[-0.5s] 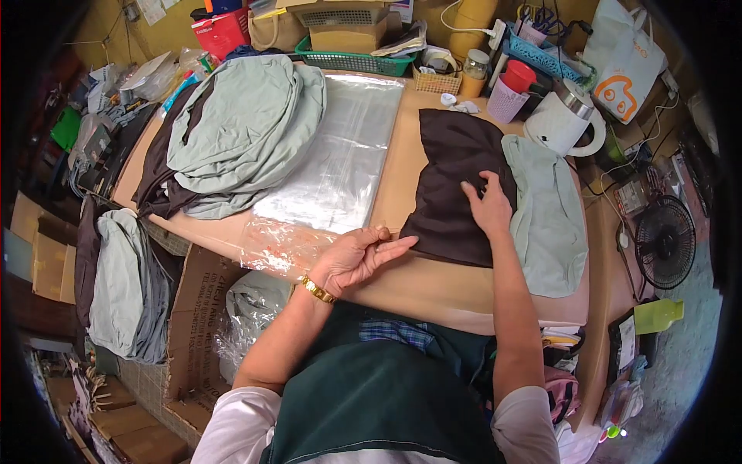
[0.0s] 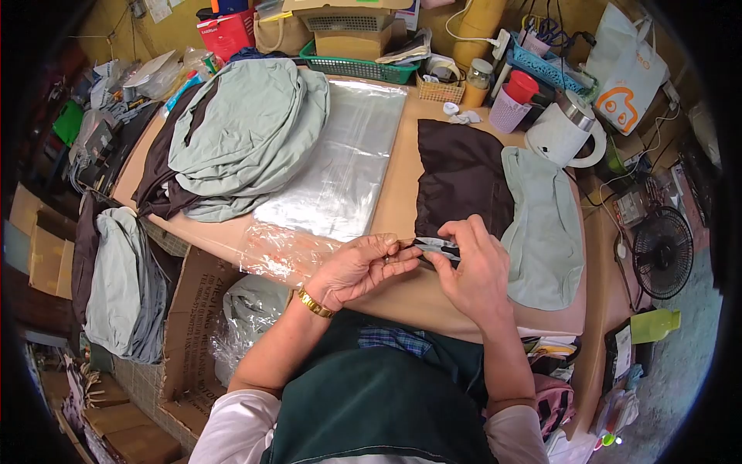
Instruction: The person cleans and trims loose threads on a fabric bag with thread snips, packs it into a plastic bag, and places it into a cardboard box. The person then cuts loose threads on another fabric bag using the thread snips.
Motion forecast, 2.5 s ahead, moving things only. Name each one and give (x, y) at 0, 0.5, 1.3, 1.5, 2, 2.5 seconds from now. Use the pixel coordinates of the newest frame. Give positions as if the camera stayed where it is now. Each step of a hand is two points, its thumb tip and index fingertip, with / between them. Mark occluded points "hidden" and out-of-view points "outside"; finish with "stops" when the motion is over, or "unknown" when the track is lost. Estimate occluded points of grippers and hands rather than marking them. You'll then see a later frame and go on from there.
left hand: (390, 239)/(404, 244) (412, 251)/(416, 241) (388, 231)/(397, 245) (390, 231)/(397, 244) (390, 231)/(396, 240) (402, 248)/(408, 263)
right hand: (435, 254)/(445, 235) (424, 239)/(423, 230) (431, 255)/(440, 238) (424, 257)/(436, 245) (427, 259)/(441, 248) (443, 224)/(471, 197)

